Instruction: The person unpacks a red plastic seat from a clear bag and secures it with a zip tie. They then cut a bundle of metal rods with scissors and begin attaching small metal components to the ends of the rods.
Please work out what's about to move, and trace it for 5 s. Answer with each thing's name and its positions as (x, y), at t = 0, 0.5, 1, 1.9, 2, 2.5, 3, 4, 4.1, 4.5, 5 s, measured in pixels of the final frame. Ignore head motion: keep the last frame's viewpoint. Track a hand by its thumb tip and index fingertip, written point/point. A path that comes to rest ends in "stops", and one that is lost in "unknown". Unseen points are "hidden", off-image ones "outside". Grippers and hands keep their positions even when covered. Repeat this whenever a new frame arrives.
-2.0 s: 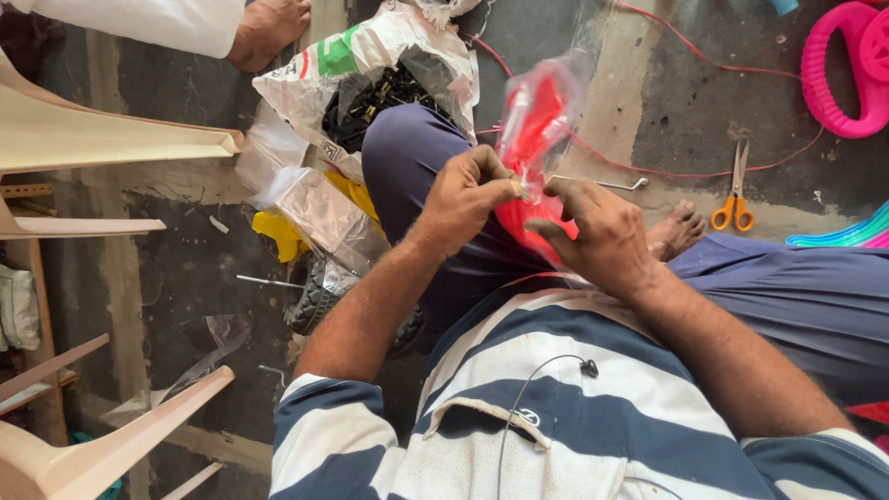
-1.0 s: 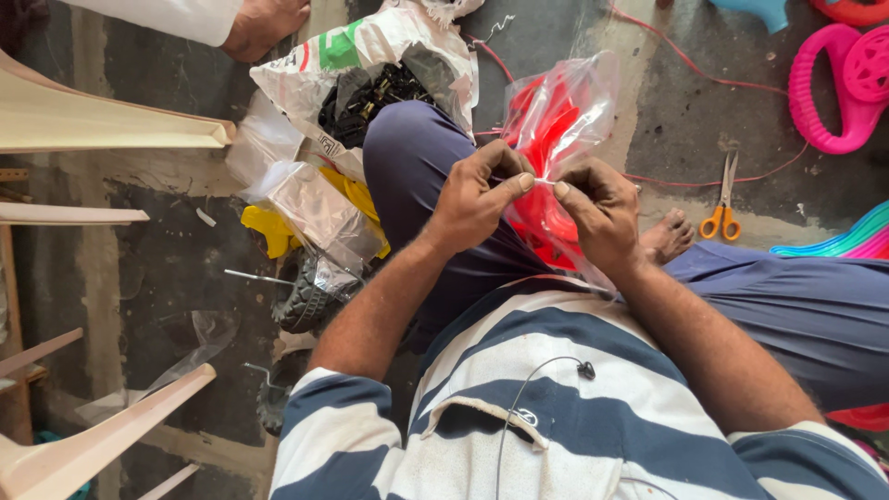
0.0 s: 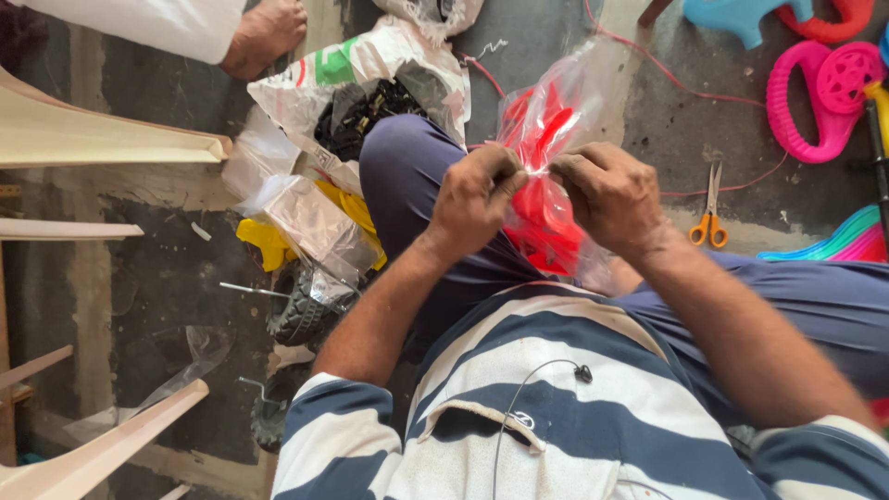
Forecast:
red plastic seat in clear bag: (542, 174) (592, 135) (620, 188) (675, 156) (680, 156) (761, 138) stops
small white twist tie: (536, 172) (603, 164) (654, 193) (682, 182) (685, 181) (701, 175) (679, 172) (710, 175) (715, 178) (709, 179) (713, 169)
left hand: (523, 174)/(513, 172) (597, 181)/(598, 169) (658, 218)/(661, 211) (633, 209)/(643, 194) (646, 201)/(652, 188) (685, 203)/(696, 196) (678, 168)/(660, 170) (698, 198)/(712, 178) (698, 197)/(711, 179) (697, 178)/(708, 166) (704, 185)/(716, 165)
right hand: (557, 177)/(554, 168) (636, 150)/(640, 145) (661, 192)/(652, 200) (686, 177)/(695, 178) (702, 151)/(711, 158) (703, 184)/(689, 188) (697, 189)/(695, 174) (716, 181)/(707, 184) (717, 181)/(711, 179) (716, 184)/(710, 179) (715, 183)/(705, 183)

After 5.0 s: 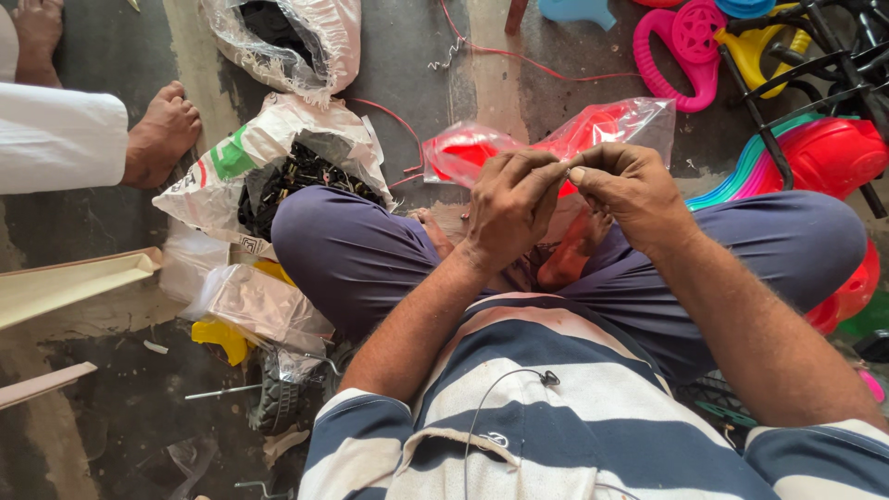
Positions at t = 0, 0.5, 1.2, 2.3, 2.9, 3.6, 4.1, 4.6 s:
red plastic seat in clear bag: (545, 147) (545, 147) (490, 82) (536, 91) (543, 162) (352, 208) (360, 206) (354, 97)
left hand: (561, 182)/(562, 163) (550, 169)/(545, 158) (291, 99)/(287, 78) (377, 111)/(395, 107) (435, 156)/(457, 166) (225, 261)/(252, 233) (228, 252)/(258, 232) (201, 132)/(231, 109)
right hand: (577, 174)/(570, 175) (574, 177)/(576, 174) (736, 63)/(742, 51) (632, 91)/(663, 84) (507, 231)/(524, 125) (370, 299)/(316, 196) (366, 302)/(312, 197) (503, 229)/(519, 151)

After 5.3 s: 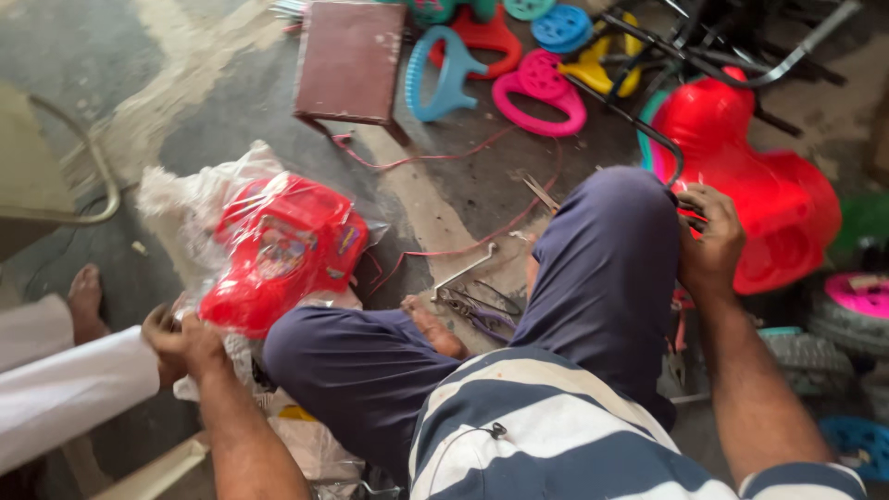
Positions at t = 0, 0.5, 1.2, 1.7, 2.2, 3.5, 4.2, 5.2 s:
wrapped metal tricycle frame: hidden hidden hidden hidden hidden outside (429, 232) (444, 254)
left hand: (182, 308)/(157, 305) (303, 167)/(290, 158) (370, 62)/(321, 46) (386, 71)/(328, 54) (382, 66)/(325, 46) (292, 137)/(225, 122) (390, 349)/(369, 329) (379, 339)/(388, 338)
right hand: (674, 206)/(683, 196) (597, 132)/(604, 113) outside unknown

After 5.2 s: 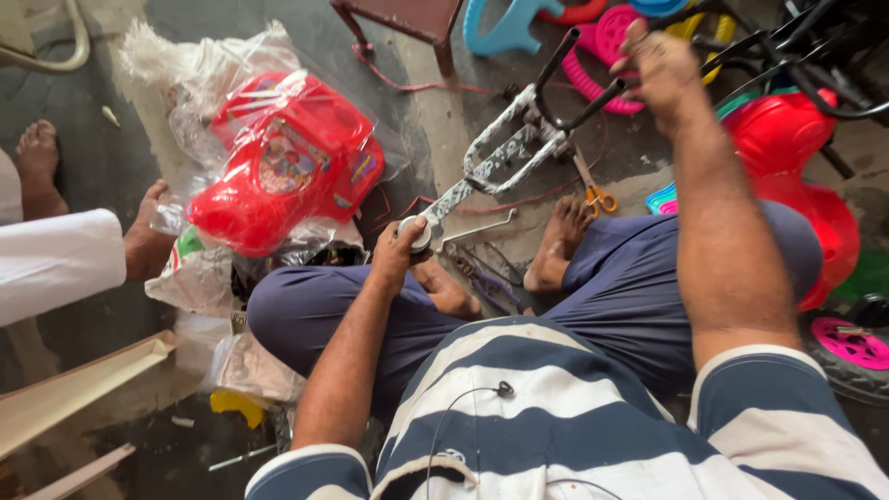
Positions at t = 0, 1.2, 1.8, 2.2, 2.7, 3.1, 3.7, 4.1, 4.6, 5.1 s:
wrapped metal tricycle frame: (503, 150) (460, 138) (435, 156) stops
left hand: (418, 221)/(421, 225) (374, 207)/(367, 189) (68, 483)/(51, 463) outside (222, 287)/(221, 284) (416, 79)/(378, 42) (429, 20)/(385, 1) (422, 30)/(376, 14) (426, 31)/(379, 17) (357, 105)/(314, 98)
right hand: (629, 33)/(618, 53) (455, 157)/(462, 148) (502, 191)/(509, 176) (518, 214)/(521, 198) (489, 199)/(490, 181) (470, 14)/(475, 1) outside outside outside outside

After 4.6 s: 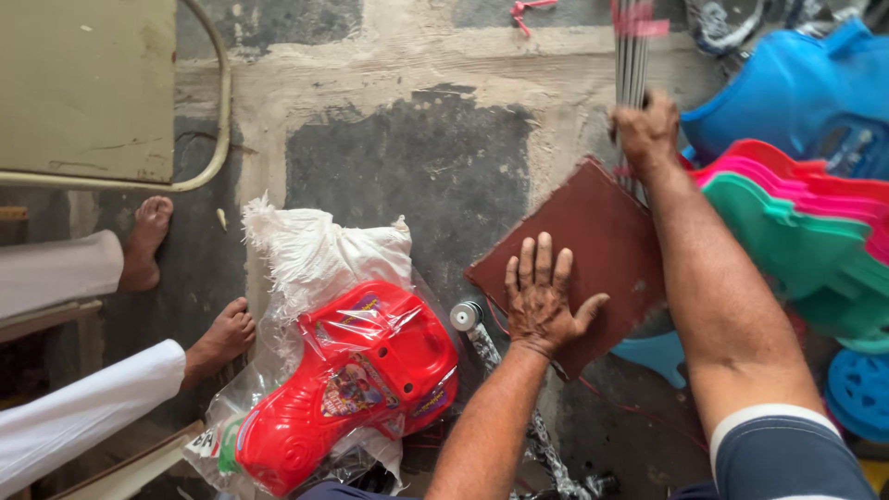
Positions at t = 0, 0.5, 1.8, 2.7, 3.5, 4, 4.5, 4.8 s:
bundle of metal rods: (632, 90) (652, 429) outside outside outside outside outside outside
red tie string: (635, 22) hidden outside outside outside outside outside outside
left hand: (604, 298)/(564, 247) (483, 320)/(444, 288) outside outside outside outside outside outside
right hand: (617, 105)/(623, 106) (616, 387)/(634, 398) outside outside outside outside outside outside

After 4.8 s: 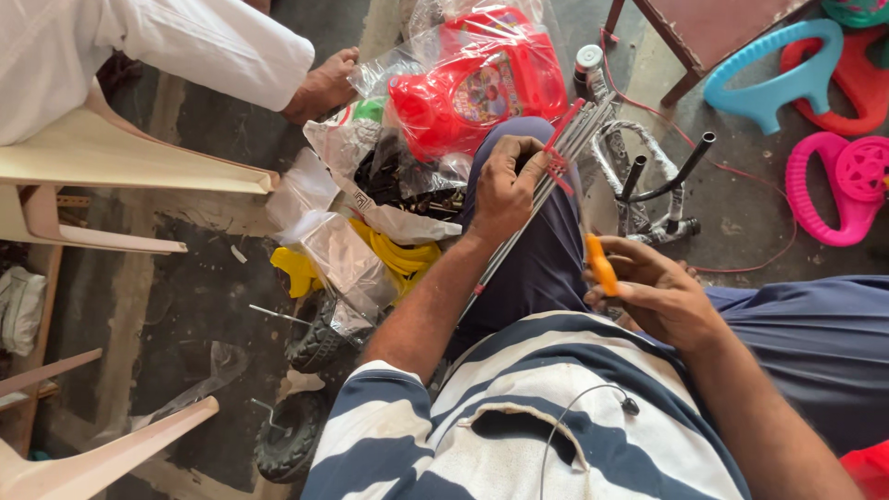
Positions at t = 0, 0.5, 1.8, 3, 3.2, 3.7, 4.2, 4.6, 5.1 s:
bundle of metal rods: (535, 201) (549, 192) (562, 181) (517, 205) (519, 202) (532, 177) (505, 166) (494, 140) (508, 143)
orange-handled scissors: (593, 247) (587, 260) (592, 207) (564, 146) (580, 125) (572, 131) (670, 185) (630, 289) (605, 280)
red tie string: (556, 160) (571, 160) (557, 147) (376, 245) (321, 302) (276, 371) stops
left hand: (543, 153)/(539, 154) (549, 149)/(553, 148) (520, 135)/(526, 135) (366, 241)/(361, 245) (318, 281)/(313, 281) (529, 278)/(486, 218) (506, 220)/(520, 203) (510, 153)/(522, 143) (533, 166)/(540, 156)
right hand: (629, 288)/(603, 243) (595, 291)/(567, 276) (566, 214)/(600, 166) (539, 179)/(559, 135) (555, 175)/(575, 126) (547, 177)/(559, 127) (626, 243)/(627, 202) (650, 331)/(611, 312) (613, 307)/(592, 308)

